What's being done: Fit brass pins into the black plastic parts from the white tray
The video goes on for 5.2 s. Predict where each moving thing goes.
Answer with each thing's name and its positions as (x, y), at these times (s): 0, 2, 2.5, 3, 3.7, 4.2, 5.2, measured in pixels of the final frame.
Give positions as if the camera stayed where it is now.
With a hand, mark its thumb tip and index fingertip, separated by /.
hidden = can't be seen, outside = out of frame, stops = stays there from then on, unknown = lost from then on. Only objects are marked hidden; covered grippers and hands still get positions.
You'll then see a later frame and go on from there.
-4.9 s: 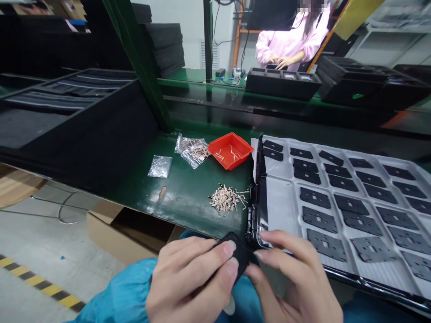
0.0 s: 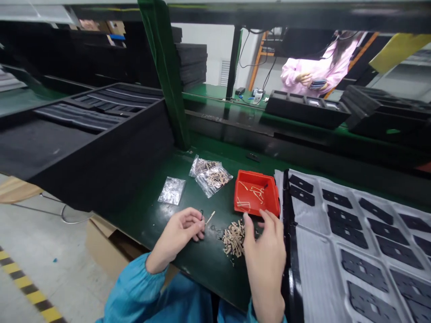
black plastic plate: (302, 196) (311, 198) (293, 270) (250, 268) (254, 275) (269, 292) outside
left hand: (211, 224)/(204, 224) (317, 188)/(313, 178) (280, 251)/(285, 244) (256, 272)/(253, 259) (264, 281)/(257, 268) (277, 278)/(265, 286) (285, 311)/(255, 314)

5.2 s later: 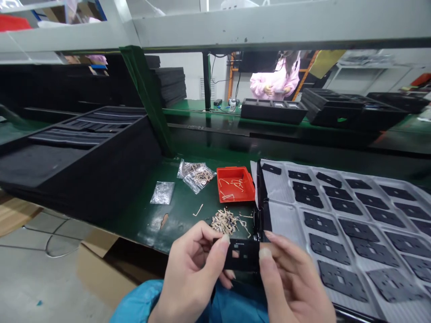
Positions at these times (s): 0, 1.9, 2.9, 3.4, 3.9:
black plastic plate: (242, 255) (253, 295) (240, 177) hidden hidden
bent brass pin: (198, 211) (198, 211) (198, 211) (198, 211) (210, 222)
right hand: (263, 248)/(268, 239) (271, 301)/(268, 314) (264, 253)/(282, 224) unknown

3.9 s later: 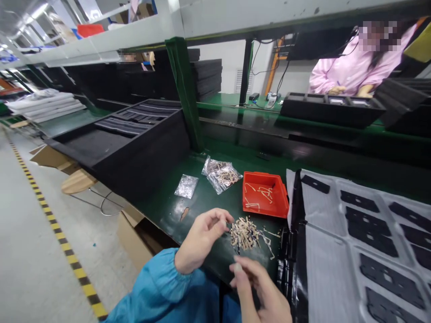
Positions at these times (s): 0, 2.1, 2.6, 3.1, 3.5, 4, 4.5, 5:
black plastic plate: (315, 184) (315, 184) (315, 183) (268, 246) (245, 256) (239, 264) (237, 260) (247, 272)
left hand: (224, 217)/(224, 228) (230, 262)/(235, 223) (339, 176)/(336, 167) (269, 238)/(275, 227) (247, 262)/(246, 254) (238, 271)/(240, 261) (230, 244)/(228, 252) (240, 256)/(237, 266)

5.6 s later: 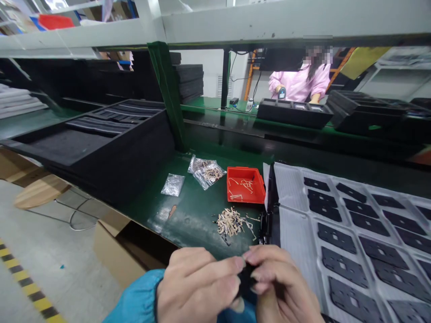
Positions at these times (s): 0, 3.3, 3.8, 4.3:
bent brass pin: hidden (212, 210) (212, 222) (217, 225)
left hand: (238, 286)/(240, 292) (217, 207)/(212, 210) (215, 213)/(209, 220) (204, 214)/(197, 194)

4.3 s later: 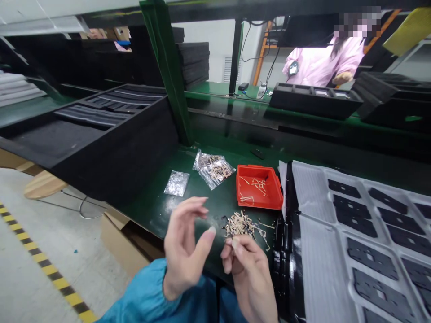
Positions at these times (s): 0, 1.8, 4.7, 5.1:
black plastic plate: hidden hidden (294, 315) (288, 308)
bent brass pin: (229, 240) outside hidden hidden
left hand: (214, 227)/(206, 204) (375, 302)/(362, 297) (281, 269)/(268, 293) (260, 261)/(263, 292)
right hand: (236, 244)/(228, 247) outside (304, 304)/(307, 293) (303, 298)/(319, 292)

